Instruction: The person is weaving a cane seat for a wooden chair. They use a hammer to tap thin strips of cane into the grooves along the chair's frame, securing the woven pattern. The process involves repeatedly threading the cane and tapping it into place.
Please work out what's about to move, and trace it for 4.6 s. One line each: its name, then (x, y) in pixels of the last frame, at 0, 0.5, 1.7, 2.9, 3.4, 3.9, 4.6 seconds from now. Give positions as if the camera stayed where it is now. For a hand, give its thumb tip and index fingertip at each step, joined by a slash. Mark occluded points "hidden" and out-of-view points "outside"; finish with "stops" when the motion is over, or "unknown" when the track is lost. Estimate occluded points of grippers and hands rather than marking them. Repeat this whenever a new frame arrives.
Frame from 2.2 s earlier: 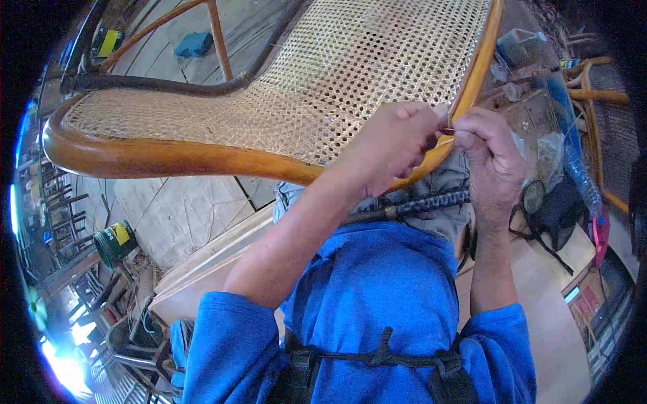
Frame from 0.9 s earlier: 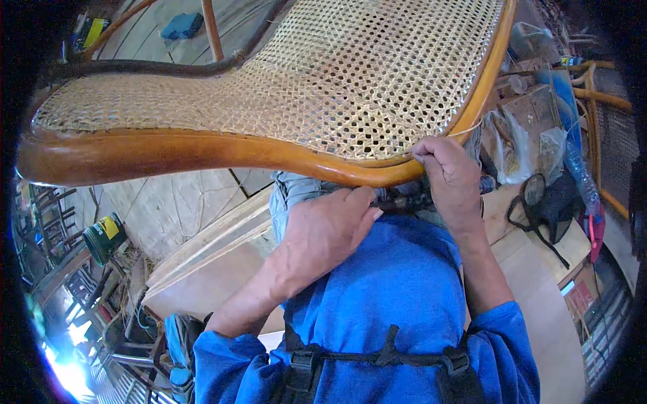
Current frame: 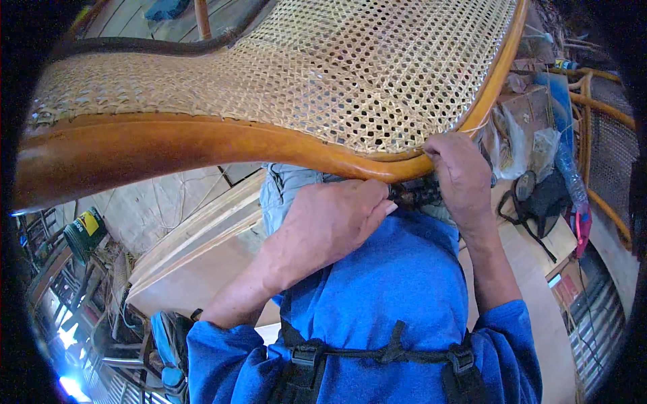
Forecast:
long thin cane strip: (465, 131) (462, 133) (461, 133) (474, 133) (476, 136) (483, 132) hidden
right hand: (436, 156)/(431, 145) (424, 149)/(428, 142) (427, 149)/(431, 142) (432, 156)/(426, 142) (428, 155)/(421, 144) (429, 153)/(425, 146) (434, 156)/(429, 145)

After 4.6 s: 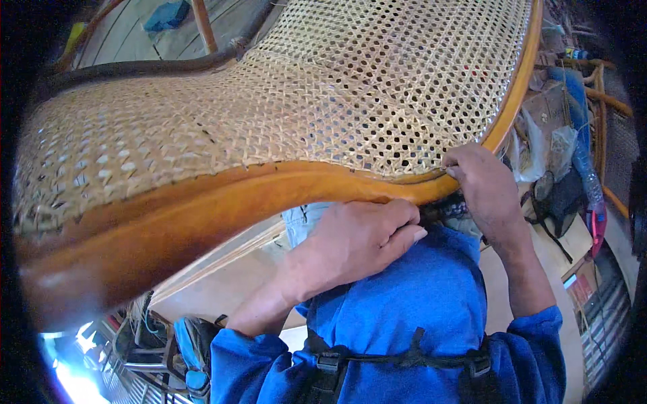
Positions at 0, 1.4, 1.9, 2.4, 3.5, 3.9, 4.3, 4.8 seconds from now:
hammer with black wrapped handle: (437, 212) (437, 212) (437, 212) (437, 212) (437, 212) (437, 212) (447, 239) (488, 214)
long thin cane strip: hidden (475, 158) (465, 160) (453, 191) (461, 163) (477, 151) (480, 150) (491, 148)
left hand: (415, 237)/(408, 224) (438, 216)/(431, 204) (430, 171)/(424, 166) (422, 178)/(421, 170) (421, 185)/(426, 178) (428, 174)/(418, 166) (430, 167)/(422, 154) (415, 152)/(390, 145)
right hand: (459, 171)/(454, 159) (476, 202)/(476, 183) (485, 170)/(487, 154) (460, 215)/(464, 207) (486, 171)/(487, 169) (468, 238)/(465, 216) (457, 254)/(465, 235) (486, 249)/(497, 232)

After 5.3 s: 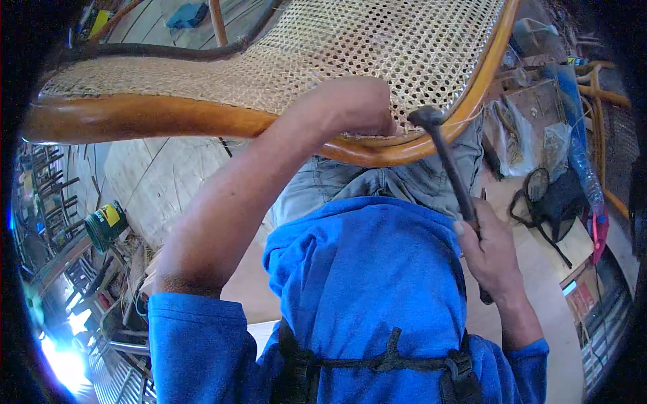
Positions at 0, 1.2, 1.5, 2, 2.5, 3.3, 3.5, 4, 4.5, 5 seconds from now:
hammer with black wrapped handle: (463, 200) (456, 212) (391, 205) (376, 193) stops
long thin cane strip: (460, 121) (456, 107) (462, 108) stops
bunch of small cane pegs: hidden hidden hidden (343, 20) (390, 50) (412, 46) (417, 47) (417, 49) (424, 55) (426, 86)
left hand: (392, 128)/(364, 120) (404, 123)/(394, 122) outside outside (380, 10)/(390, 8) outside outside (330, 11)/outside (336, 10)/(442, 10) (434, 25)/(447, 48)
right hand: (454, 222)/(464, 209) (451, 227)/(458, 208) (398, 221)/(392, 196) (587, 299)/(564, 301) unknown

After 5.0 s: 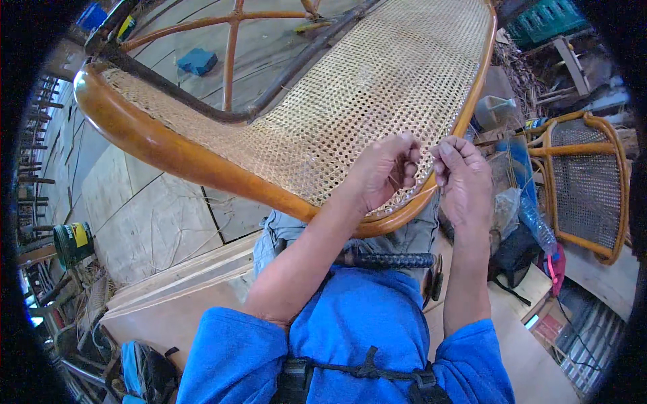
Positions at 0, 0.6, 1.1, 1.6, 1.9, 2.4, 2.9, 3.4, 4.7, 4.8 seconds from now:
single small cane peg: (430, 149) (429, 154) (431, 156) (426, 161) (422, 165) (418, 180) hidden hidden hidden hidden
left hand: (409, 130)/(416, 147) (427, 152)/(425, 161) (424, 156)/(423, 163) (424, 165)/(423, 165) (410, 148)/(407, 154) (398, 132)/(398, 131) (419, 203)/(419, 193) (393, 185)/(384, 175) (430, 198)/(433, 192) (432, 196)/(433, 190)
right hand: (446, 144)/(442, 142) (440, 154)/(438, 147) (442, 159)/(437, 155) (434, 159)/(430, 157) (437, 159)/(430, 159) (427, 175)/(425, 171) (392, 213)/(394, 204) (396, 213)/(394, 205) (388, 217)/(393, 207) (389, 214)/(393, 202)

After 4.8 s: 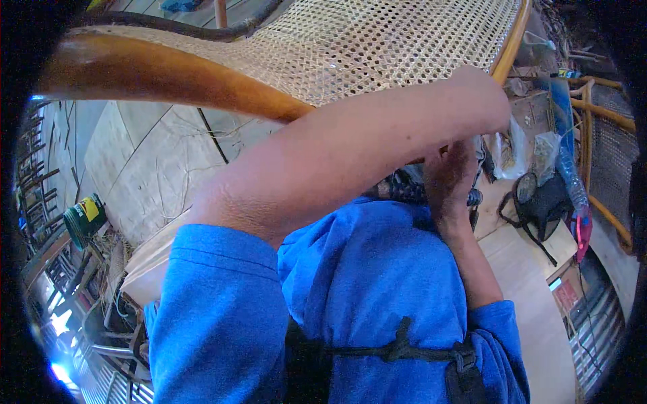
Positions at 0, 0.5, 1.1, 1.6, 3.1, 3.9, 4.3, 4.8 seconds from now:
hammer with black wrapped handle: (389, 190) (389, 190) (389, 190) (389, 190) (414, 198) (472, 205) (470, 205) (477, 203)
left hand: (481, 121)/(481, 115) (476, 121)/(477, 116) (473, 122)/(475, 118) (474, 122)/(477, 118) (461, 132)/(457, 127) (461, 133)/(457, 126) (461, 133)/(457, 127) (464, 135)/(462, 129)
right hand: (430, 137)/(435, 122) (428, 133)/(434, 132) (441, 132)/(437, 119) (440, 135)/(433, 130) (427, 219)/(429, 192) (466, 236)/(475, 216) (464, 237)/(472, 215) (471, 235)/(477, 214)

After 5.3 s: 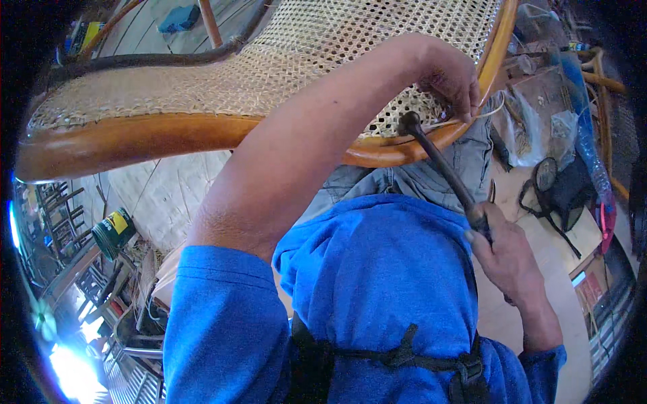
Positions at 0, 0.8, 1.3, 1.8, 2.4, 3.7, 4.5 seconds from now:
hammer with black wrapped handle: (468, 204) (406, 196) (393, 182) stops
long thin cane strip: (481, 115) (465, 107) stops
bunch of small cane pegs: hidden outside (430, 63) hidden hidden hidden hidden
single small cane peg: hidden hidden hidden hidden hidden (465, 75) (440, 109)
left hand: (469, 129)/(469, 119) outside (338, 9)/(449, 11) (365, 27)/(454, 47) (414, 51)/(424, 65) (456, 78)/(457, 79) (438, 110)/(433, 108)
right hand: (471, 234)/(480, 215) (423, 207)/(415, 184) (484, 107)/(486, 95) (451, 98)/(444, 79) (449, 80)/(450, 70) (478, 74)/(464, 72) (449, 122)/(447, 120)

